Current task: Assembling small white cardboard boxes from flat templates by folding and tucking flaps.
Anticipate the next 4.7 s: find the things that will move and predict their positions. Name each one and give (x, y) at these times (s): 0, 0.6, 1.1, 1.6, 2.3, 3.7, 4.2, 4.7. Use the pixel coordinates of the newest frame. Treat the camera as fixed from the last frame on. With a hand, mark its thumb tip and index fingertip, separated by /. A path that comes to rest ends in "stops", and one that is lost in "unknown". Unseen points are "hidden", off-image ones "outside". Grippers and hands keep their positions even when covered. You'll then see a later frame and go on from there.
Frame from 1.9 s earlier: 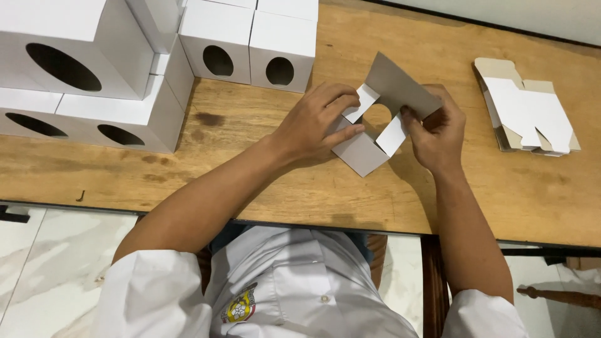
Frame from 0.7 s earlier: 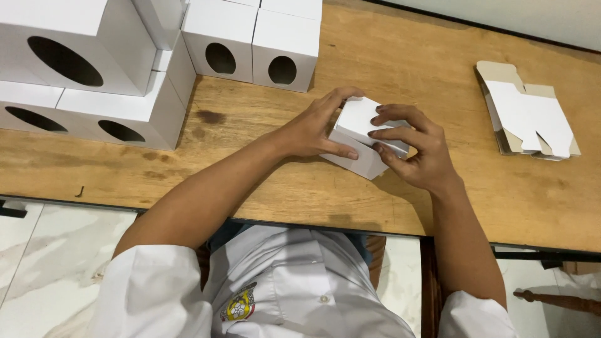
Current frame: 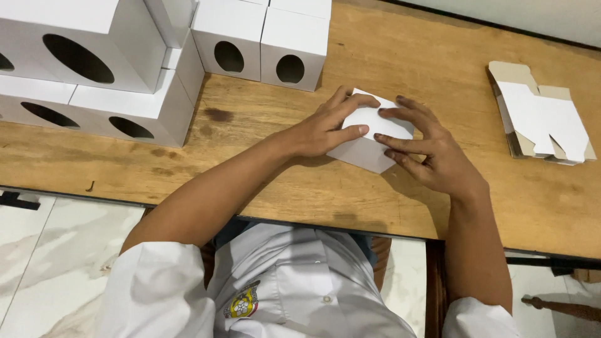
white cardboard box with oval window: (370, 131) (378, 126) (307, 124) (217, 74) stops
white cardboard box template with oval window: (541, 115) (541, 115) (541, 115) (541, 115) (541, 115) (361, 113) (384, 153) (372, 138)
left hand: (367, 128)/(380, 104) (363, 135)/(371, 114) (283, 135)/(295, 118) (245, 124)/(243, 88) (337, 129)/(347, 101) (343, 89)/(387, 98) (356, 114)/(359, 62) (382, 163)/(393, 134)
right hand: (385, 152)/(374, 142) (399, 148)/(398, 129) (329, 156)/(331, 130) (248, 83)/(241, 67) (336, 108)/(337, 80) (346, 155)/(366, 101) (375, 144)/(371, 120) (425, 130)/(416, 125)

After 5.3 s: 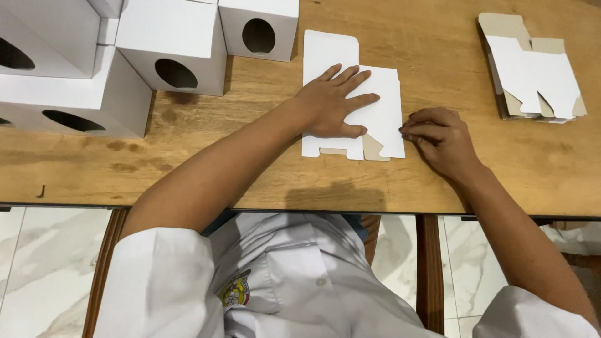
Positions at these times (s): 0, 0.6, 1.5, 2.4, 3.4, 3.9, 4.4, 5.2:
white cardboard box template with oval window: (355, 103) (394, 111) (342, 122) (340, 122) (354, 118) (433, 57) (383, 49) (377, 66)
left hand: (364, 131)/(375, 98) (400, 170)/(401, 154) (378, 143)/(379, 117) (377, 141)/(374, 115) (347, 48)/(342, 56) (362, 146)/(367, 22) (349, 46)/outside (371, 87)/(388, 50)
right hand: (410, 132)/(405, 134) (448, 101)/(445, 73) (399, 93)/(395, 88) (394, 131)/(392, 135) (370, 148)/(364, 105) (487, 55)/(450, 70) (433, 131)/(457, 41) (394, 119)/(413, 51)

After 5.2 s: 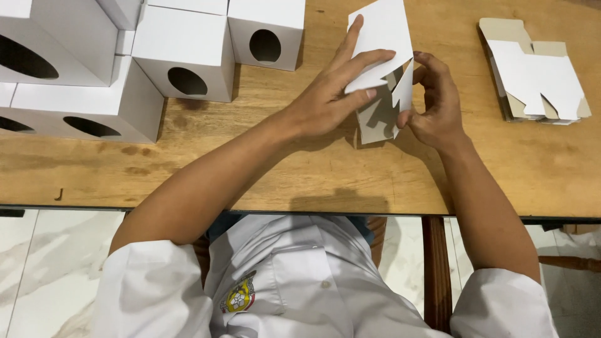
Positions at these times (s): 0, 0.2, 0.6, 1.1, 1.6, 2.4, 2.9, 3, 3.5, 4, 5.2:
white cardboard box template with oval window: (382, 70) (380, 69) (398, 57) (405, 51) (382, 65) (363, 75) (370, 82) (372, 84) (385, 74) (392, 53) (373, 54)
left hand: (376, 91)/(393, 55) (373, 79)/(391, 56) (390, 115)/(380, 45) (391, 124)/(367, 37) (376, 92)/(374, 43) (330, 78)/(345, 51) (350, 93)/(360, 61) (364, 98)/(361, 61) (380, 109)/(367, 55) (383, 101)/(356, 58) (374, 105)/(356, 66)
right hand: (399, 122)/(416, 56) (391, 104)/(417, 55) (397, 82)/(449, 35) (414, 73)/(442, 71) (400, 86)/(438, 38) (380, 122)/(376, 85) (377, 121)/(388, 79) (380, 125)/(399, 73) (410, 74)/(412, 56) (410, 72)/(422, 46) (378, 95)/(406, 77)

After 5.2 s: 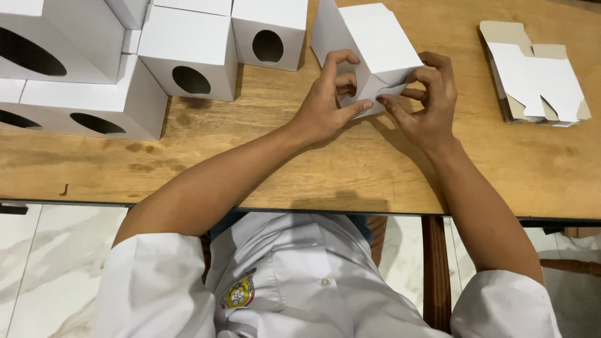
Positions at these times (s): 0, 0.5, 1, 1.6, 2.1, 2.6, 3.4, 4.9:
white cardboard box template with oval window: (374, 54) (372, 56) (377, 58) (378, 60) (374, 66) (371, 71) (361, 112) (372, 111)
left hand: (374, 104)/(358, 66) (370, 104)/(354, 67) (369, 123)/(365, 77) (366, 84)/(348, 81) (368, 113)/(348, 99) (373, 106)/(355, 95) (350, 64)/(353, 74) (357, 159)/(380, 55)
right hand: (379, 95)/(407, 77) (380, 97)/(400, 84) (382, 98)/(403, 64) (386, 98)/(388, 78) (387, 91)/(394, 77) (382, 90)/(381, 94) (406, 107)/(389, 99) (377, 127)/(386, 112)

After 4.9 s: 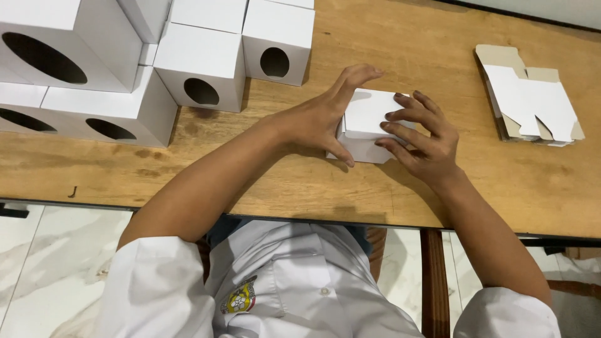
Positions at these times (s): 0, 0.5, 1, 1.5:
left hand: (357, 171)/(380, 75) (355, 171)/(384, 79) (366, 126)/(387, 89) (359, 151)/(385, 102)
right hand: (377, 141)/(385, 127) (382, 128)/(395, 124) (383, 137)/(385, 134) (368, 132)/(376, 137)

